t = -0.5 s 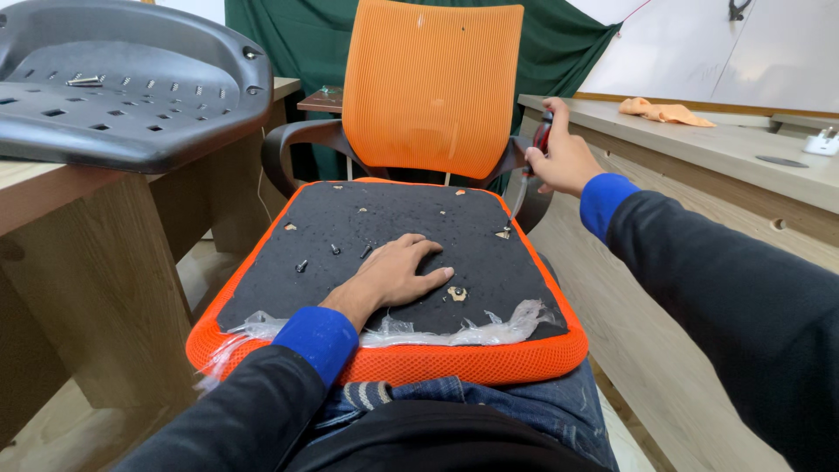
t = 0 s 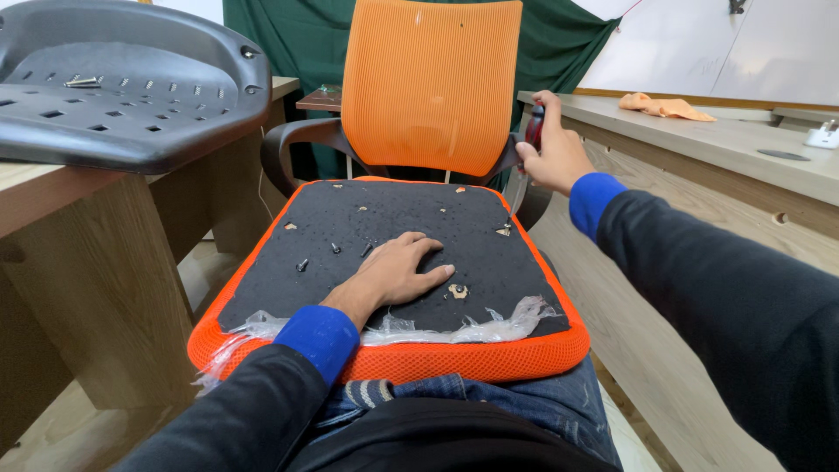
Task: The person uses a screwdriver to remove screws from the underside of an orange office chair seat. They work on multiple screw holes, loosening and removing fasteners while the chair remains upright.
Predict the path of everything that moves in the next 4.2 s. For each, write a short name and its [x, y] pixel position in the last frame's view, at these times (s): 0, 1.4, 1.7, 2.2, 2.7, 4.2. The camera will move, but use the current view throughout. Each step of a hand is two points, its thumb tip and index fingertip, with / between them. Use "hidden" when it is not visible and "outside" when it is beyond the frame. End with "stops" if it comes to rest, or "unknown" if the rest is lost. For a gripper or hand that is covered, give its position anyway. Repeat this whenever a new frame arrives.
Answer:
right hand: [523, 146]/[539, 97] [504, 148]/[519, 91] [509, 151]/[528, 93] [511, 147]/[529, 93] [511, 148]/[523, 97] [508, 142]/[519, 92]

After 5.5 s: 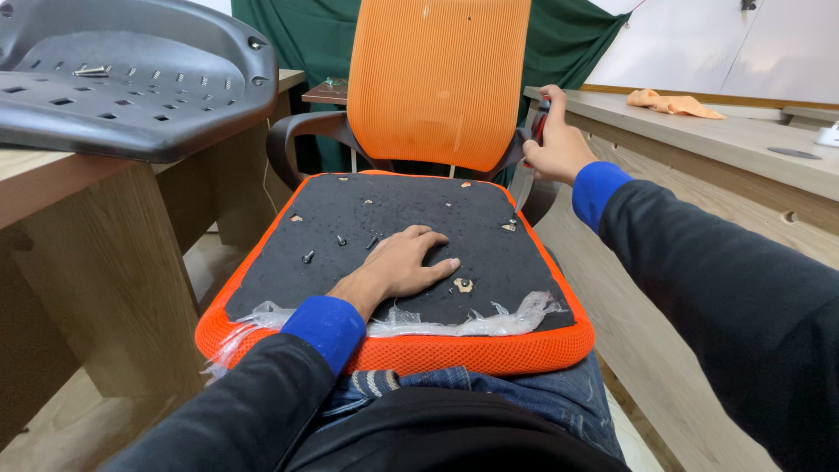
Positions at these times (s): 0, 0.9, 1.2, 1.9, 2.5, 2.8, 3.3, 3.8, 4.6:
red and black screwdriver: [537, 138] [524, 137] [528, 137] [535, 138] [546, 140] [532, 139] [541, 137] [541, 146] [523, 148]
right hand: [528, 147]/[545, 93] [511, 146]/[523, 92] [522, 152]/[536, 95] [524, 139]/[540, 94] [526, 149]/[556, 98] [522, 143]/[539, 94] [523, 132]/[550, 103] [533, 117]/[536, 129] [528, 97]/[512, 120]

